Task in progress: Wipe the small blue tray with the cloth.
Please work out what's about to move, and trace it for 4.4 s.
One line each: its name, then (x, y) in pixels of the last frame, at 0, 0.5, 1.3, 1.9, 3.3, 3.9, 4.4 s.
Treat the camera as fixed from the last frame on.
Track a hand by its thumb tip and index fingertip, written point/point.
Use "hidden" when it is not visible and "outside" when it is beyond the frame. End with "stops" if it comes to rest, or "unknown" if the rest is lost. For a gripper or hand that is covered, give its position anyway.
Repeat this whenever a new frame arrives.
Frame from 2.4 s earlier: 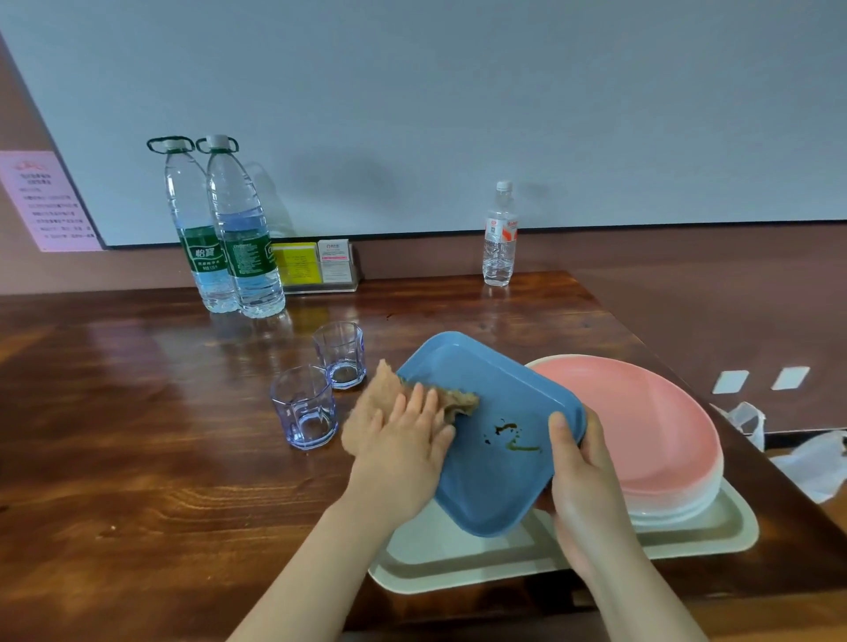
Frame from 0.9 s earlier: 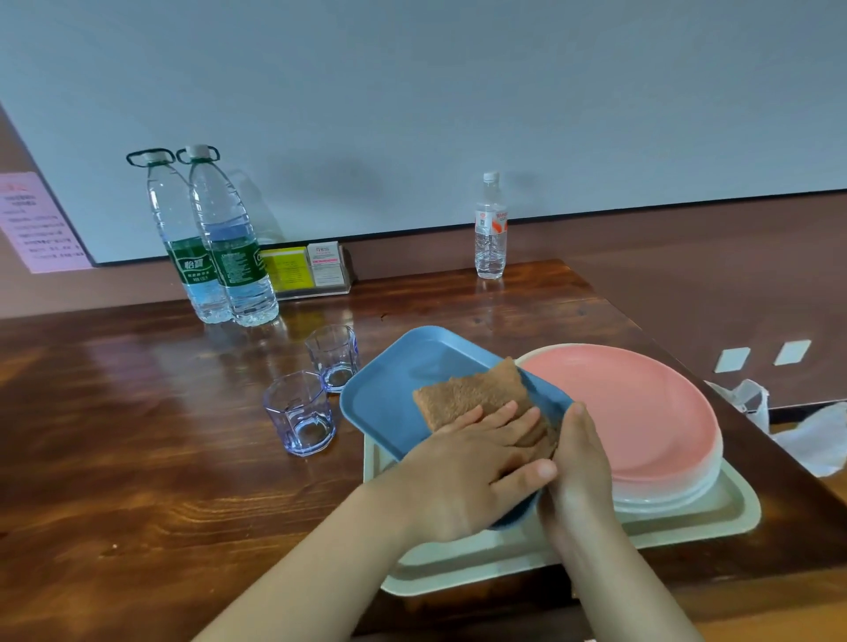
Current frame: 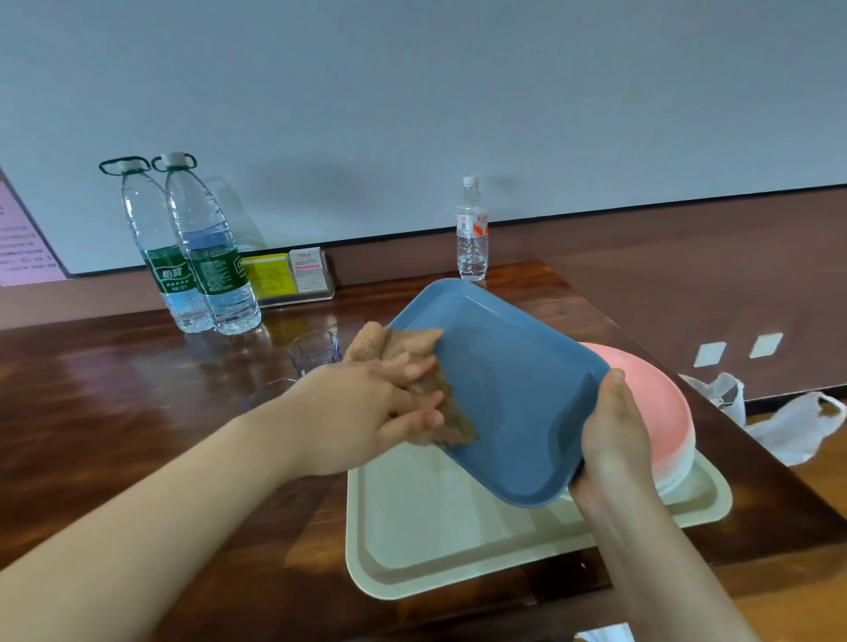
small blue tray: (490, 392) (463, 403) (451, 453) (412, 445) (383, 336) (398, 367) (359, 387)
brown cloth: (410, 373) (463, 379) (398, 393) (465, 402) (354, 394) (472, 451) (541, 402)
left hand: (437, 413)/(454, 403) (524, 447)/(527, 398) (433, 448)/(422, 372) (513, 449)/(531, 450) (388, 385)/(394, 370) (455, 423)/(427, 380) (391, 401)/(369, 375)
right hand: (603, 368)/(566, 365) (578, 378)/(533, 373) (543, 370)/(501, 389) (525, 394)/(486, 399) (476, 398)/(461, 410) (436, 457)/(446, 423) (477, 430)/(491, 404)

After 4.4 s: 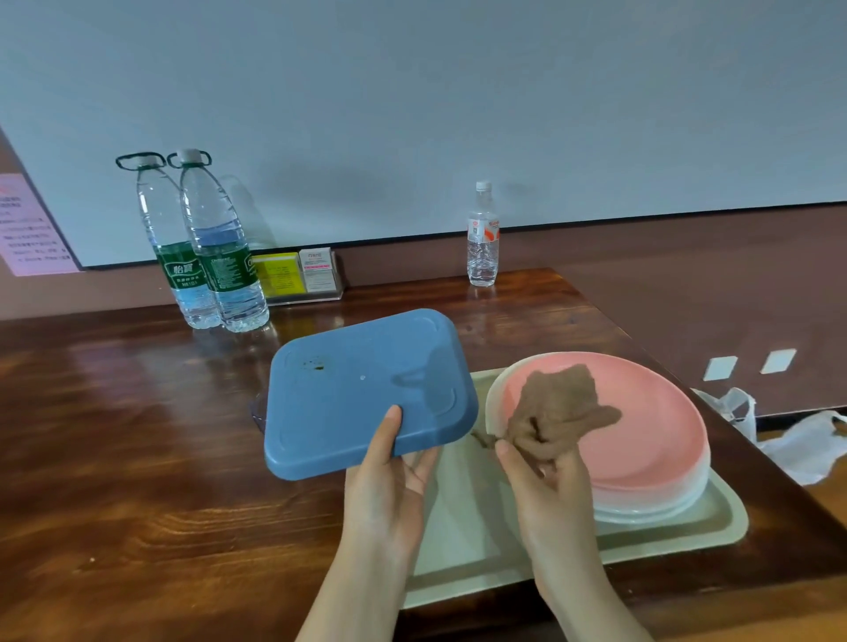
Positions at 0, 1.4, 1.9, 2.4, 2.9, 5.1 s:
small blue tray: (368, 390) (424, 382) (451, 377) (499, 417) (461, 308) (495, 407)
brown cloth: (553, 413) (533, 431) (564, 376) (514, 282) (582, 312) (398, 340)
left hand: (399, 407)/(378, 379) (473, 423)/(450, 386) (476, 447)/(469, 396) (479, 483)/(496, 430) (434, 449)/(440, 380) (470, 423)/(459, 396)
right hand: (487, 439)/(502, 413) (540, 396)/(494, 417) (554, 319)/(530, 345) (490, 255)/(471, 276) (570, 300)/(559, 311) (369, 357)/(359, 291)

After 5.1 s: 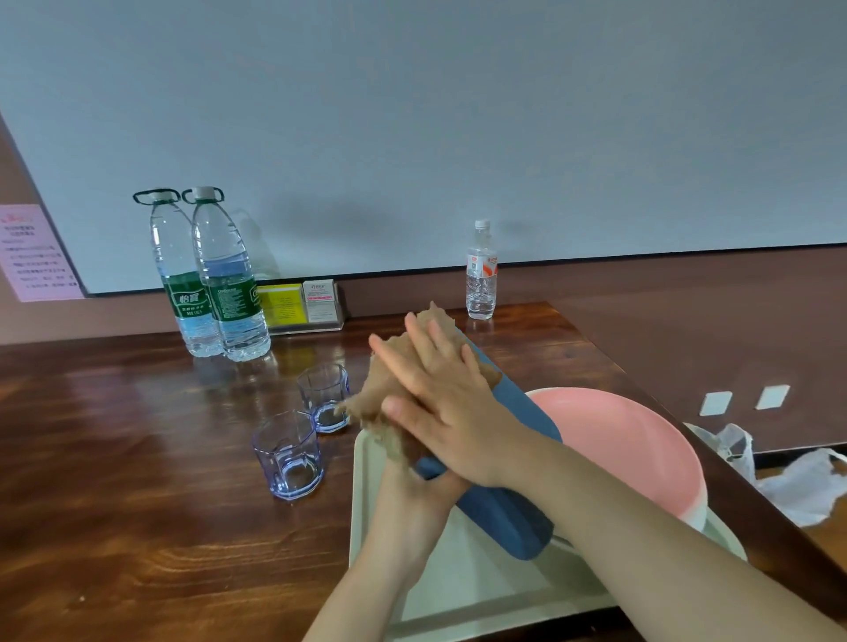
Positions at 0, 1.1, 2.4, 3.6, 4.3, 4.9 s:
small blue tray: (496, 443) (474, 491) (439, 437) (378, 394) (398, 400) (413, 416)
brown cloth: (404, 377) (502, 383) (433, 367) (452, 413) (455, 426) (420, 419)
left hand: (471, 460)/(460, 433) (349, 391)/(419, 418) (448, 444)/(440, 416) (384, 407)/(381, 385) (344, 389)/(391, 376) (316, 400)/(412, 390)
right hand: (376, 393)/(367, 329) (492, 396)/(475, 364) (430, 366)/(438, 314) (446, 415)/(465, 361) (436, 439)/(426, 371) (373, 471)/(334, 423)

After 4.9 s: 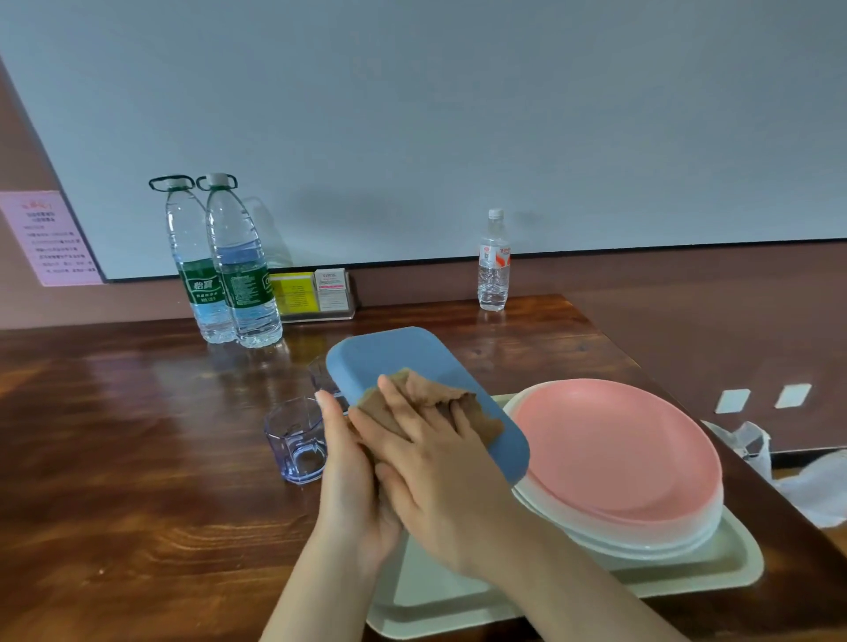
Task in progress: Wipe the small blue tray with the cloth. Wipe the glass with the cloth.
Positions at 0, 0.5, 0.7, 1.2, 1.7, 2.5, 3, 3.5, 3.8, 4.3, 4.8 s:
small blue tray: (423, 404) (399, 407) (419, 409) (454, 365) (437, 390) (492, 478) (423, 433) (412, 482) (434, 508) (439, 528) (439, 528)
brown cloth: (430, 408) (468, 448) (514, 403) (544, 385) (465, 460) (435, 370) (433, 528) (507, 493) (501, 493) (493, 500) (468, 485)
left hand: (327, 386)/(422, 379) (381, 413)/(396, 399) (404, 419)/(416, 399) (392, 395)/(398, 389) (391, 427)/(394, 391) (429, 432)/(443, 396) (361, 422)/(373, 408) (354, 431)/(362, 431) (368, 445)/(373, 460) (368, 460)/(363, 451) (334, 444)/(238, 427)
right hand: (382, 458)/(344, 409) (455, 472)/(437, 408) (502, 399)/(527, 347) (520, 383)/(535, 348) (470, 516)/(452, 481) (425, 417)/(397, 356) (445, 515)/(374, 485) (521, 479)/(504, 429) (522, 476)/(486, 455) (529, 505)/(495, 464) (500, 496)/(480, 434)

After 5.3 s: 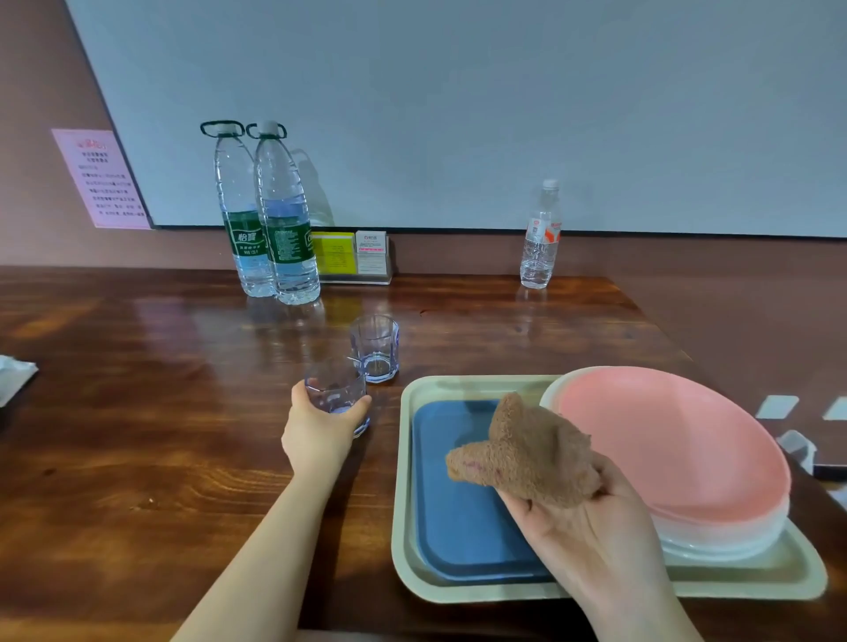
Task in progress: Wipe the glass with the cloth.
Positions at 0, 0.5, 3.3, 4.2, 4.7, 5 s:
brown cloth: (527, 453) (511, 409) (537, 424) (527, 435) (527, 448) (527, 455)
clear bluish drinking glass: (337, 394) (470, 421) (522, 417) (516, 424) (498, 435) (503, 433)
left hand: (367, 391)/(316, 381) (490, 431)/(492, 391) (482, 331)/(522, 358) (487, 349)/(510, 371) (469, 353)/(493, 376) (471, 355)/(497, 380)
right hand: (578, 454)/(551, 414) (497, 455)/(476, 399) (510, 442)/(537, 472) (507, 482)/(500, 476) unknown

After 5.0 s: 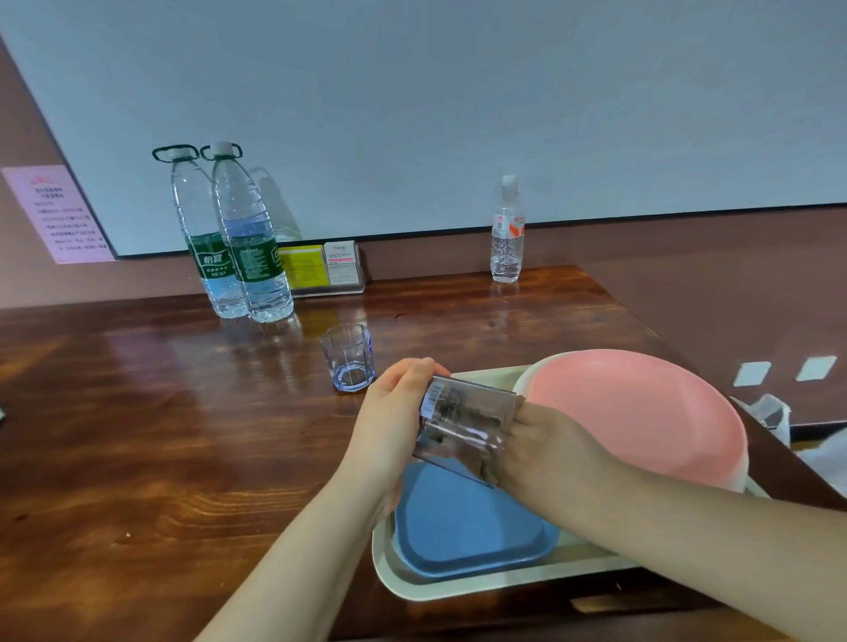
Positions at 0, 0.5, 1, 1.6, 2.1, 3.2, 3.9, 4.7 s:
brown cloth: (488, 446) (489, 459) (485, 434) (484, 459) (497, 482) (506, 455) (510, 470) (482, 475)
clear bluish drinking glass: (463, 428) (478, 452) (466, 429) (469, 447) (461, 462) (490, 450) (484, 464) (471, 454)
left hand: (430, 355)/(455, 376) (446, 376)/(474, 395) (435, 367)/(459, 382) (447, 374)/(461, 394) (435, 398)/(454, 410) (484, 439)/(479, 406) (460, 414)/(456, 432) (435, 404)/(474, 423)

